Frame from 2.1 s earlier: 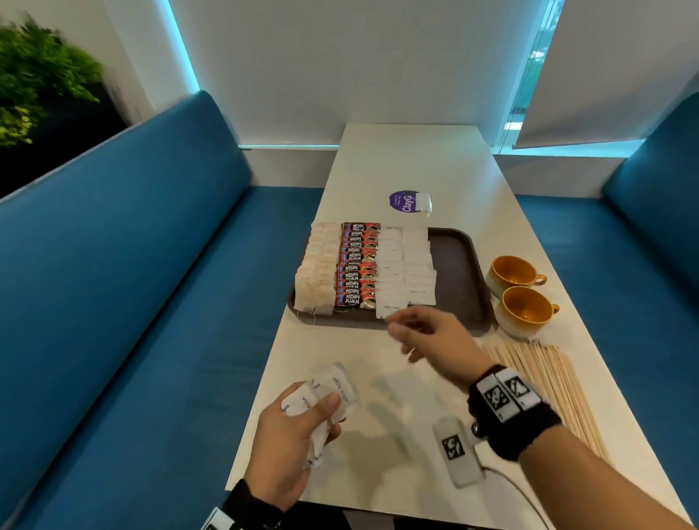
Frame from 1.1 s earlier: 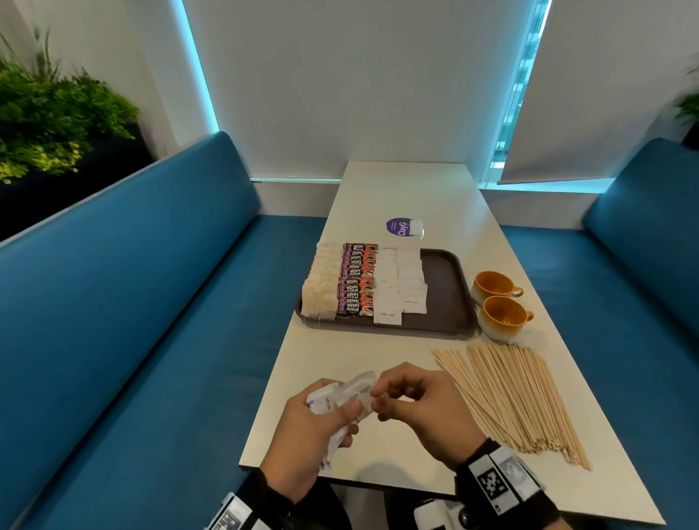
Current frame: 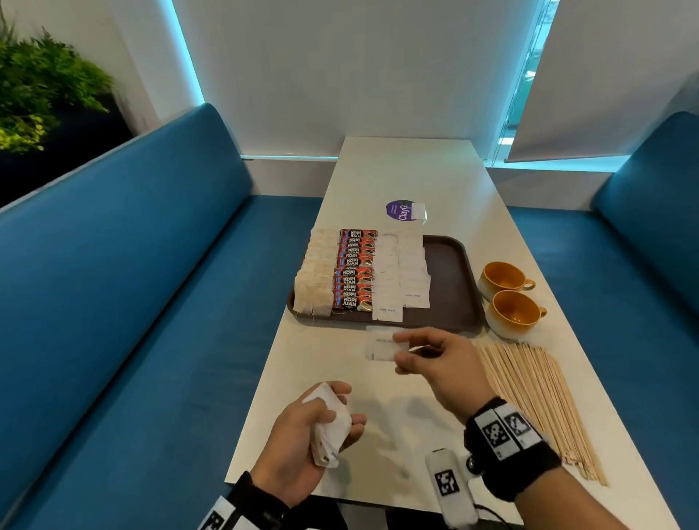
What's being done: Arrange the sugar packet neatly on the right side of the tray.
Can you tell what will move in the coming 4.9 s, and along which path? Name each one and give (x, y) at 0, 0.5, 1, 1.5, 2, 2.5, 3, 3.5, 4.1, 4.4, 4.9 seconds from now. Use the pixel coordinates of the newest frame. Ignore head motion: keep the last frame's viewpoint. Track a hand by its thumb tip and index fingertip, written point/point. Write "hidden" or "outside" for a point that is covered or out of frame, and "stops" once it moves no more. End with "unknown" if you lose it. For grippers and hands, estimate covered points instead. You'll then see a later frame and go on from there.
bunch of white sugar packets: (329, 424) (328, 402) (324, 395) (321, 425) (329, 440) (331, 443) (337, 436) (326, 424) (313, 408) (312, 407) (310, 430)
white sugar packet: (386, 344) (415, 303) (414, 302) (417, 308) (417, 308) (417, 308) (417, 308) (417, 308) hidden hidden hidden
white sugar packet: hidden hidden hidden (354, 397) (365, 404) (362, 413) (369, 406) (421, 325) (415, 309) (415, 308) (418, 317)
left hand: (342, 418)/(355, 398) (343, 401)/(345, 390) (339, 395)/(338, 382) (361, 420)/(347, 400) (362, 415)/(355, 404) (340, 390)/(354, 401) (342, 384)/(364, 396) (330, 424)/(343, 397) (328, 402)/(330, 394) (326, 404)/(331, 392) (323, 389)/(331, 397)
right hand: (397, 358)/(395, 340) (425, 305)/(423, 297) (413, 296)/(416, 294) (366, 407)/(361, 383) (384, 397)/(409, 390) (382, 415)/(373, 390) (382, 412)/(376, 387) (428, 332)/(430, 309) (418, 311)/(419, 300) (418, 298)/(421, 293) (363, 409)/(360, 391)

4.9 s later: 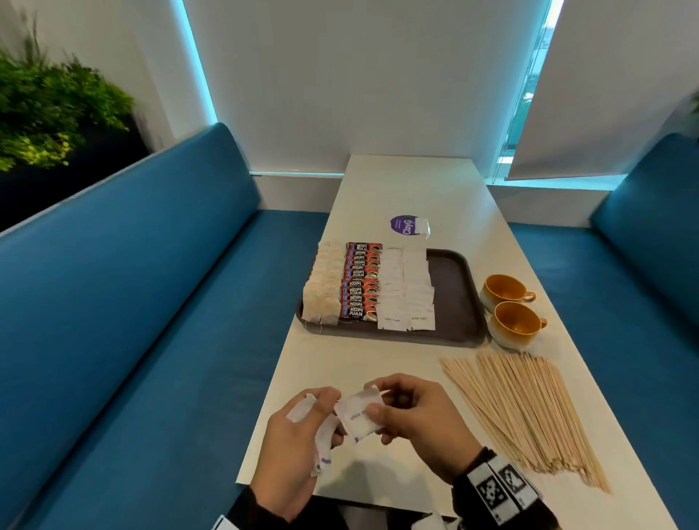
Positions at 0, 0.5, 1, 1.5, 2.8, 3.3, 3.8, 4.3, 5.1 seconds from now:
bunch of white sugar packets: (320, 431) (325, 438) (327, 434) (323, 428) (332, 419) (322, 435) (330, 440) (332, 435) (319, 436)
white sugar packet: (359, 413) (377, 409) (368, 419) (370, 405) (418, 322) (422, 327) (422, 327) (422, 327) hidden
white sugar packet: hidden hidden hidden hidden hidden (354, 421) (369, 417) (377, 416) (424, 317)
left hand: (333, 391)/(341, 399) (362, 421)/(354, 419) (356, 403)/(356, 417) (367, 415)/(353, 417) (351, 408)/(348, 397) (341, 400)/(346, 407) (367, 442)/(358, 414) (362, 432)/(358, 416) (326, 428)/(339, 412)
right hand: (371, 412)/(368, 394) (383, 421)/(379, 405) (381, 431)/(378, 399) (386, 419)/(385, 390) (424, 319)/(420, 320) (365, 425)/(362, 397) (388, 411)/(382, 400) (396, 425)/(387, 403) (429, 316)/(429, 308)

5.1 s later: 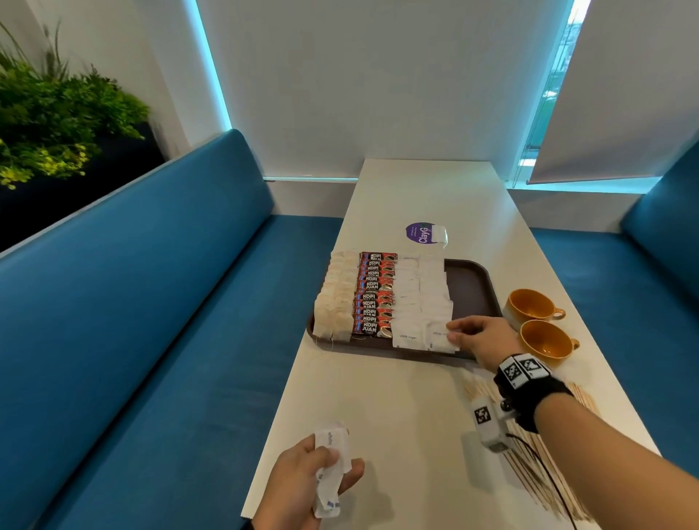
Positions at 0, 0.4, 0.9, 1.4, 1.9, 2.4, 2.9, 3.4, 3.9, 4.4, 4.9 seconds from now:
bunch of white sugar packets: (330, 468) (322, 457) (318, 456) (332, 446) (344, 481) (354, 502) (360, 486) (346, 457) (332, 451) (337, 433) (342, 483)
white sugar packet: hidden hidden hidden hidden (387, 446) (404, 458) (395, 439) (386, 428) (409, 333) (404, 335) (406, 339)
left hand: (337, 459)/(351, 442) (332, 454)/(330, 438) (330, 450)/(329, 436) (343, 436)/(342, 428) (366, 435)/(370, 439) (392, 469)/(390, 459) (392, 451)/(384, 440) (362, 409)/(360, 407) (330, 449)/(338, 415) (346, 422)/(346, 416) (348, 409)/(367, 430)
right hand: (448, 335)/(448, 327) (442, 342)/(442, 334) (432, 342)/(442, 333) (433, 344)/(436, 343) (396, 458)/(412, 443) (409, 452)/(408, 429) (418, 456)/(421, 445) (407, 437)/(399, 412) (418, 335)/(414, 325) (403, 333)/(403, 330) (384, 446)/(388, 445)

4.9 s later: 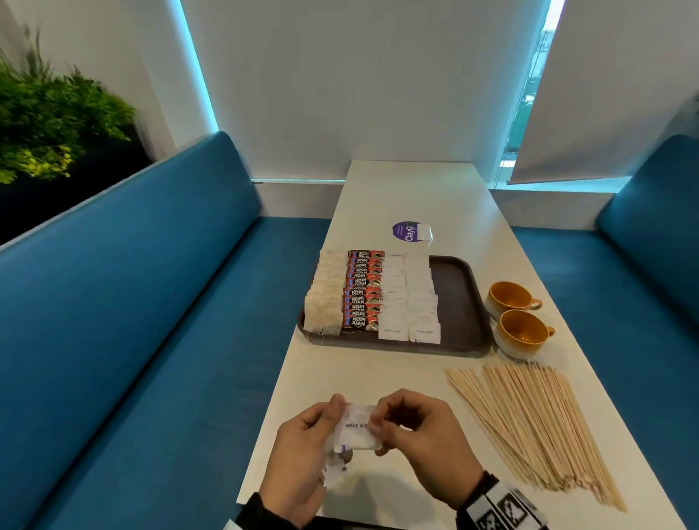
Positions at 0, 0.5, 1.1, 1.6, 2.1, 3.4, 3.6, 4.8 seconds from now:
bunch of white sugar packets: (334, 463) (345, 480) (359, 473) (349, 441) hidden hidden hidden hidden
white sugar packet: (359, 427) (386, 416) (399, 428) (419, 349) (423, 332) (435, 339) (435, 339) hidden
white sugar packet: hidden hidden hidden hidden (354, 423) (415, 414) (407, 395) (423, 330)
left hand: (340, 395)/(358, 414) (375, 442)/(368, 429) (381, 413)/(378, 420) (342, 438)/(346, 410) (355, 412)/(352, 406) (395, 430)/(386, 429) (391, 421)/(393, 405) (389, 337)/(384, 322)
right hand: (374, 428)/(377, 426) (401, 426)/(400, 403) (417, 441)/(414, 410) (431, 353)/(430, 335) (433, 333)/(427, 330) (411, 402)/(431, 395) (424, 405)/(434, 399) (422, 314)/(427, 307)

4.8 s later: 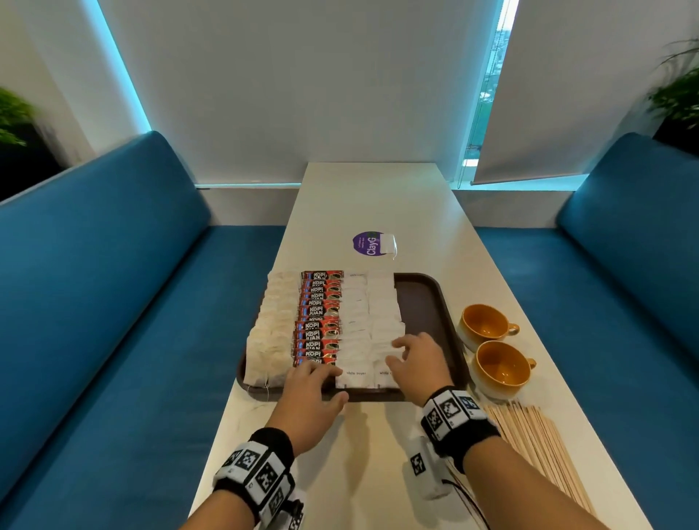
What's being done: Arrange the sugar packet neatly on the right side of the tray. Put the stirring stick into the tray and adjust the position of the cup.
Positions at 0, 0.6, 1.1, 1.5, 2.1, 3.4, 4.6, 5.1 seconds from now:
bundle of wooden stirring sticks: (535, 450) (535, 450) (535, 450) (535, 450) (535, 450) (488, 450) (380, 494) (382, 495)
left hand: (346, 388)/(342, 367) (354, 393)/(344, 368) (354, 393)/(342, 363) (349, 392)/(342, 362) (346, 392)/(341, 358) (462, 461)/(458, 441) outside/(363, 494) (357, 520)/(364, 506)
right hand: (386, 353)/(392, 342) (378, 344)/(398, 341) (375, 321)/(397, 326) (376, 317)/(398, 320) (372, 294)/(398, 290) (474, 506)/(527, 463) outside/(402, 493) outside/(408, 504)

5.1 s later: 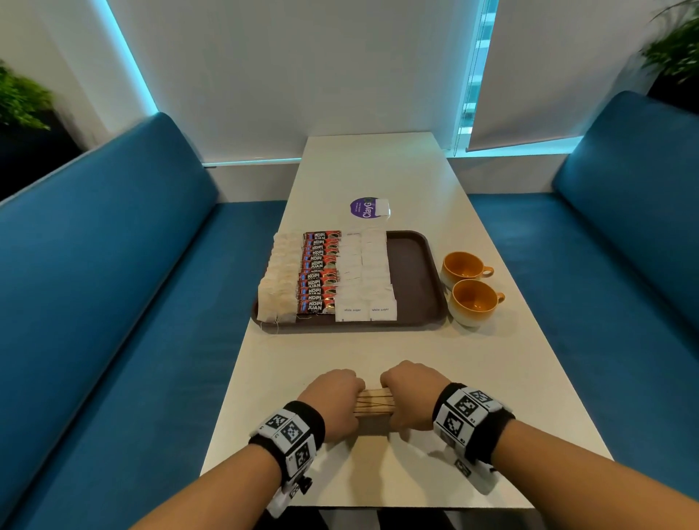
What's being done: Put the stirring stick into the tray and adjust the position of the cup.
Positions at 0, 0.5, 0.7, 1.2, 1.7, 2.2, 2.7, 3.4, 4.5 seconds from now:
bundle of wooden stirring sticks: (374, 402) (374, 393) (374, 384) (374, 352) (364, 387) (353, 338) (379, 321) (418, 253) (404, 272)
left hand: (351, 411)/(357, 403) (358, 409)/(365, 398) (362, 401)/(366, 397) (394, 380)/(384, 377) (391, 401)/(383, 369) (384, 373)/(371, 373) (399, 376)/(398, 371) (330, 326)/(335, 313) (305, 326)/(309, 323)
right hand: (394, 420)/(391, 401) (391, 404)/(394, 393) (384, 401)/(388, 383) (348, 291)/(348, 304) (325, 340)/(330, 347) (347, 341)/(360, 258) (338, 306)/(351, 322) (398, 249)/(406, 249) (405, 255)/(407, 259)

